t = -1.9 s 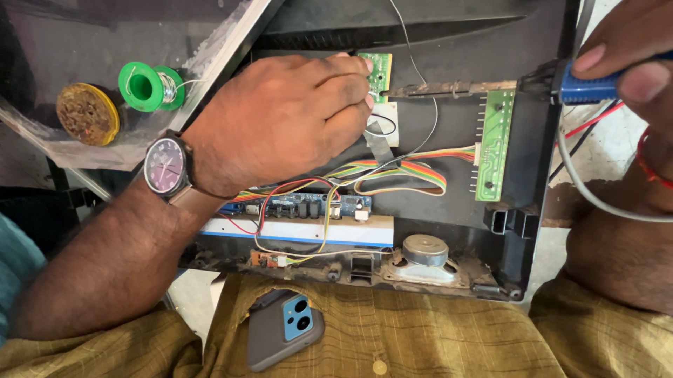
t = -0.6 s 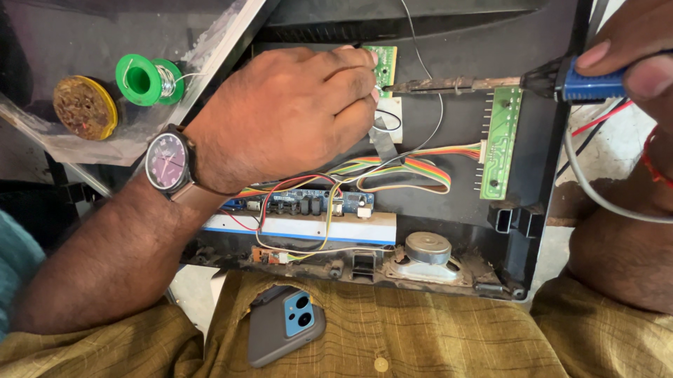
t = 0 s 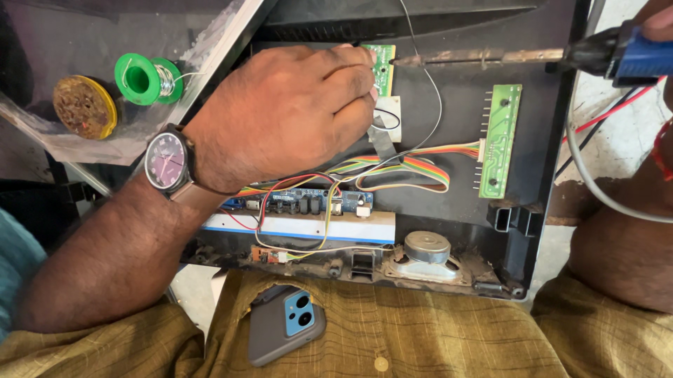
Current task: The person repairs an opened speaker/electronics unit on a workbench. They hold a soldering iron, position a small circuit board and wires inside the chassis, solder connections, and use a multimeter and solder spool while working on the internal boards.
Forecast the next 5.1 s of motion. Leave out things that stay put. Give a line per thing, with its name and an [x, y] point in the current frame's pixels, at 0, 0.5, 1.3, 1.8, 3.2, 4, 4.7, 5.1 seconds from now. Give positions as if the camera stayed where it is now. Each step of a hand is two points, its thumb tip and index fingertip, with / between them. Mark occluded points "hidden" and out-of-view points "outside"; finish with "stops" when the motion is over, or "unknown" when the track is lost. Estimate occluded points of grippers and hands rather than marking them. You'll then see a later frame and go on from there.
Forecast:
blue soldering iron: [612, 55] [593, 59] [588, 63] [567, 73] [571, 71] [618, 44] [603, 47] [601, 48]
right hand: [666, 49]/[617, 52] [666, 47]/[617, 51] [665, 52]/[610, 52] [651, 54]/[596, 54] [646, 49]/[596, 52] [647, 39]/[615, 43] stops

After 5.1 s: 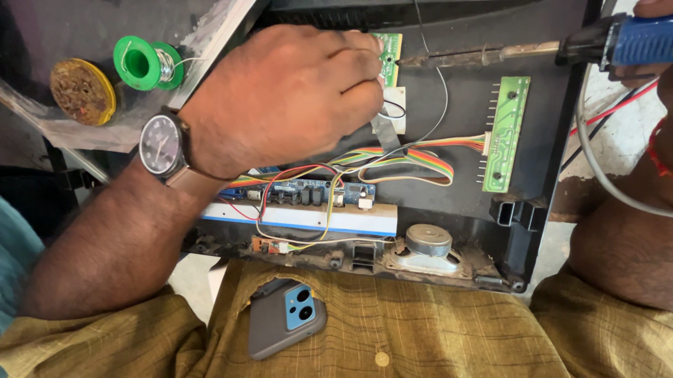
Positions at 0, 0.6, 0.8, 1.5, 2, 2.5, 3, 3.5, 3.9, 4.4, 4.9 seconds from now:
blue soldering iron: [608, 44] [621, 17] [618, 16] [611, 12] [601, 13] [605, 10] [608, 10] [609, 12] [592, 21] [605, 17] [621, 18]
left hand: [353, 106]/[351, 95] [359, 113]/[358, 94] [350, 107]/[351, 92] [357, 107]/[375, 89] [360, 101]/[396, 97] [332, 94]/[375, 98] [344, 87]/[373, 91] [374, 76]/[371, 57] [357, 78]/[380, 75] [359, 89]/[377, 83] [373, 93]/[380, 79]
right hand: [651, 35]/[626, 37] [671, 1]/[642, 14] [645, 0]/[621, 20] [620, 14]/[609, 33] [621, 21]/[609, 37] [623, 18]/[609, 34] [625, 19]/[609, 34] [621, 22]/[604, 36] [621, 22]/[601, 35] [633, 4]/[604, 28] [608, 37]/[600, 49]

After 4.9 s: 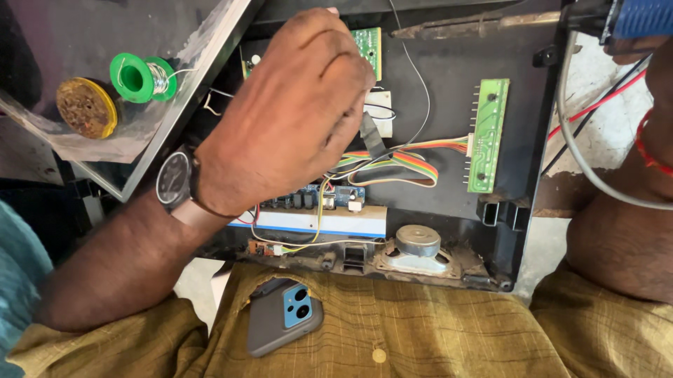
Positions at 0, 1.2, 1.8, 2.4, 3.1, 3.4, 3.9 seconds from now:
blue soldering iron: [610, 17] [585, 66] [593, 58] [581, 63] [572, 78] [581, 67] [583, 49]
left hand: [356, 100]/[360, 86] [347, 91]/[347, 83] [347, 99]/[352, 74] [347, 102]/[355, 69] [349, 105]/[353, 69] [347, 104]/[349, 76] [347, 106]/[346, 80]
right hand: [598, 35]/[592, 48] [668, 32]/[618, 52] outside/[625, 46] [672, 25]/[619, 44] [658, 58]/[611, 57] [634, 51]/[615, 44] [624, 58]/[612, 47]

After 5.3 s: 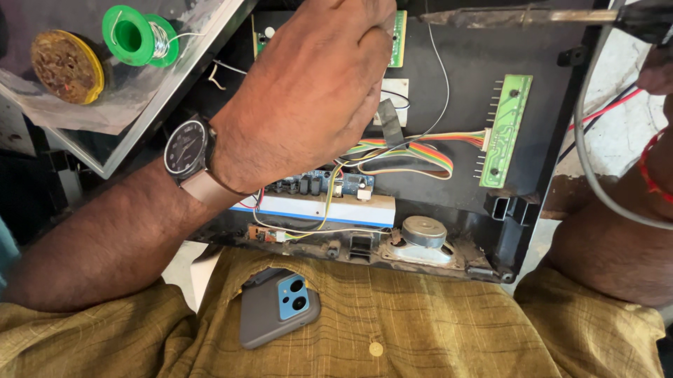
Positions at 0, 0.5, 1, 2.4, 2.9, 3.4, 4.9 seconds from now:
blue soldering iron: [636, 19] [635, 13] [646, 3] outside outside outside hidden
left hand: [367, 91]/[372, 63] [367, 92]/[376, 61] [341, 99]/[377, 52] [354, 93]/[371, 78] [352, 72]/[360, 66] [351, 86]/[344, 79] [332, 76]/[344, 85]
right hand: [633, 75]/[628, 68] [629, 67]/[627, 61] [627, 53]/[635, 61] outside/[655, 52] outside outside outside

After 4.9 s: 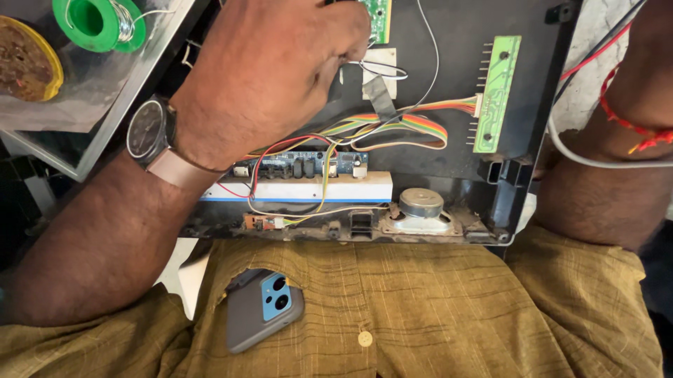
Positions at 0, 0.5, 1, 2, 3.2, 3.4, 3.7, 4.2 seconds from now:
left hand: [321, 47]/[334, 56] [326, 46]/[340, 59] [329, 45]/[341, 58] [324, 42]/[340, 58] [334, 54]/[365, 21] [336, 54]/[371, 21] stops
right hand: outside/[644, 39] [663, 35]/[640, 42] [653, 37]/[639, 41] [641, 36]/[639, 36] [590, 54]/[604, 49] [581, 56]/[597, 51] [577, 56]/[595, 49] [572, 53]/[596, 44]

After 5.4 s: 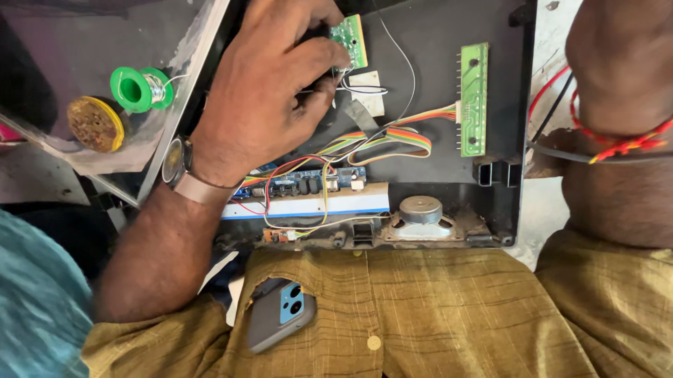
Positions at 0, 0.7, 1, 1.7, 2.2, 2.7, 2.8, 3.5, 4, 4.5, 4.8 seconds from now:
blue soldering iron: hidden [491, 35] [446, 33] [577, 19] outside outside outside outside outside outside outside
long thin white wire: [413, 72] [413, 72] [416, 85] [461, 65] [495, 24] [496, 21] [493, 20] [444, 36] [409, 50] [367, 30] [370, 30]
left hand: [323, 86]/[335, 63] [330, 83]/[331, 73] [336, 81]/[337, 70] [332, 80]/[336, 71] [331, 79]/[337, 71] [337, 98]/[337, 77] [342, 90]/[337, 81] [332, 59]/[339, 47] [341, 71]/[341, 63] [334, 66]/[332, 56] [340, 76]/[340, 60]
right hand: [573, 40]/[625, 14] [438, 108]/[468, 48] [418, 123]/[428, 76] [468, 77]/[520, 7] [512, 51]/outside [510, 43]/outside [507, 42]/outside [453, 43]/outside [399, 80]/[482, 16] [379, 44]/[414, 27] [375, 52]/[426, 16]

